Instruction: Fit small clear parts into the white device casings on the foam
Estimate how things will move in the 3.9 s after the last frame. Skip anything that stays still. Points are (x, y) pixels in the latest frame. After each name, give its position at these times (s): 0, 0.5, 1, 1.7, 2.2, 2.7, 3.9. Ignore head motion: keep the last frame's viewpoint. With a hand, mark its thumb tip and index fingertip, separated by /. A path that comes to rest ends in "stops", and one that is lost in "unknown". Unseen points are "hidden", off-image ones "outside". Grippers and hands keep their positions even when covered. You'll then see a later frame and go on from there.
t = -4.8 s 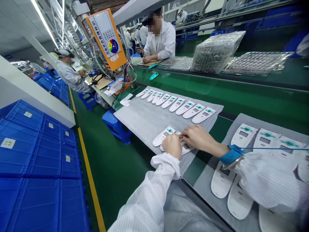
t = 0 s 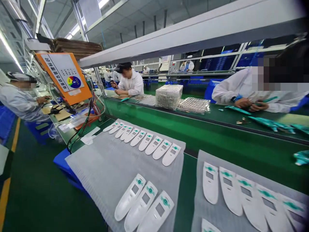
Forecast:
handful of small clear plastic parts: hidden hidden hidden (116, 191) (117, 196) (116, 204) hidden

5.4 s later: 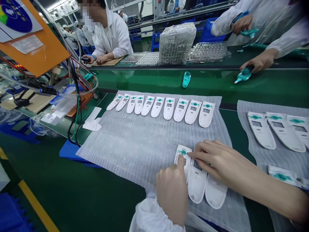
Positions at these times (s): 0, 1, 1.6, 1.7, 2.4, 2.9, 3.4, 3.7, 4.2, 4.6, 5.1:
handful of small clear plastic parts: hidden hidden (188, 177) (194, 180) hidden hidden hidden hidden hidden hidden hidden
small clear plastic part: hidden hidden hidden hidden (251, 203) outside (227, 137) (213, 103) (208, 104) hidden hidden
left hand: (174, 172)/(180, 156) (175, 170)/(179, 154) (181, 141)/(200, 154) (187, 143)/(205, 159) (272, 211)/(250, 214) (261, 226)/(257, 218) (213, 142)/(212, 144) (202, 122)/(207, 116) (204, 124)/(206, 118) (206, 123)/(207, 118) (210, 110)/(208, 112)
right hand: (196, 157)/(190, 159) (196, 157)/(188, 158) (196, 180)/(187, 173) (196, 181)/(191, 177) (261, 203)/(246, 196) outside (235, 132)/(230, 139) (217, 100)/(215, 105) (209, 102)/(209, 105) (210, 103)/(208, 107) (223, 96)/(215, 100)

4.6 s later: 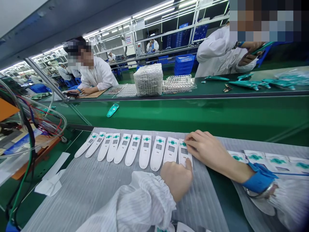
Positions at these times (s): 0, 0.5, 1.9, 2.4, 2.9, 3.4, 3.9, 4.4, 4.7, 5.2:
small clear plastic part: hidden hidden (172, 143) (172, 136) (168, 135) (173, 139) (173, 140) hidden hidden hidden
left hand: (187, 171)/(187, 160) (185, 158)/(186, 155) (173, 144)/(179, 152) (169, 138)/(171, 143) (172, 136)/(169, 145) (171, 165)/(170, 157) (177, 168)/(172, 155) stops
right hand: (186, 143)/(186, 145) (194, 139)/(189, 141) (174, 145)/(173, 146) (169, 138)/(173, 141) (169, 135)/(170, 138) (174, 138)/(175, 142) (173, 138)/(175, 142) (174, 142)/(177, 145) (176, 141)/(174, 143) (174, 139)/(175, 141)

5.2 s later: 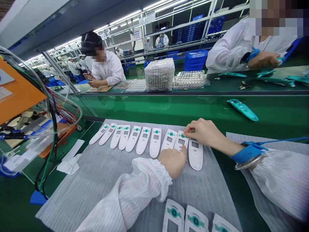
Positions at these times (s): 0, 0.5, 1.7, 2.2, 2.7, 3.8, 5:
left hand: (186, 161)/(183, 146) (188, 151)/(185, 148) (182, 147)/(185, 157) (170, 149)/(168, 149) (171, 153)/(169, 145) (155, 120)/(162, 143) (154, 140)/(155, 140)
right hand: (185, 133)/(186, 135) (187, 133)/(186, 135) (183, 144)/(185, 151) (178, 133)/(177, 136) (174, 132)/(175, 134) (156, 142)/(158, 148) (158, 138)/(159, 139)

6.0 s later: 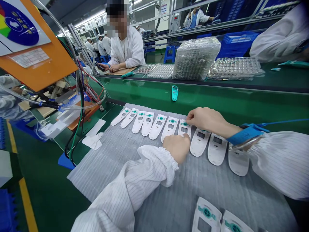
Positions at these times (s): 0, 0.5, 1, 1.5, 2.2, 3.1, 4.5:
left hand: (182, 145)/(184, 135) (183, 143)/(185, 135) (187, 142)/(186, 132) (189, 160)/(209, 168) (125, 127)/(135, 144) (133, 137)/(130, 145) (162, 142)/(171, 138)
right hand: (189, 121)/(189, 123) (190, 122)/(191, 127) (203, 121)/(198, 121) (207, 231)/(196, 218) (128, 127)/(130, 139) (154, 136)/(152, 141) (176, 116)/(175, 120)

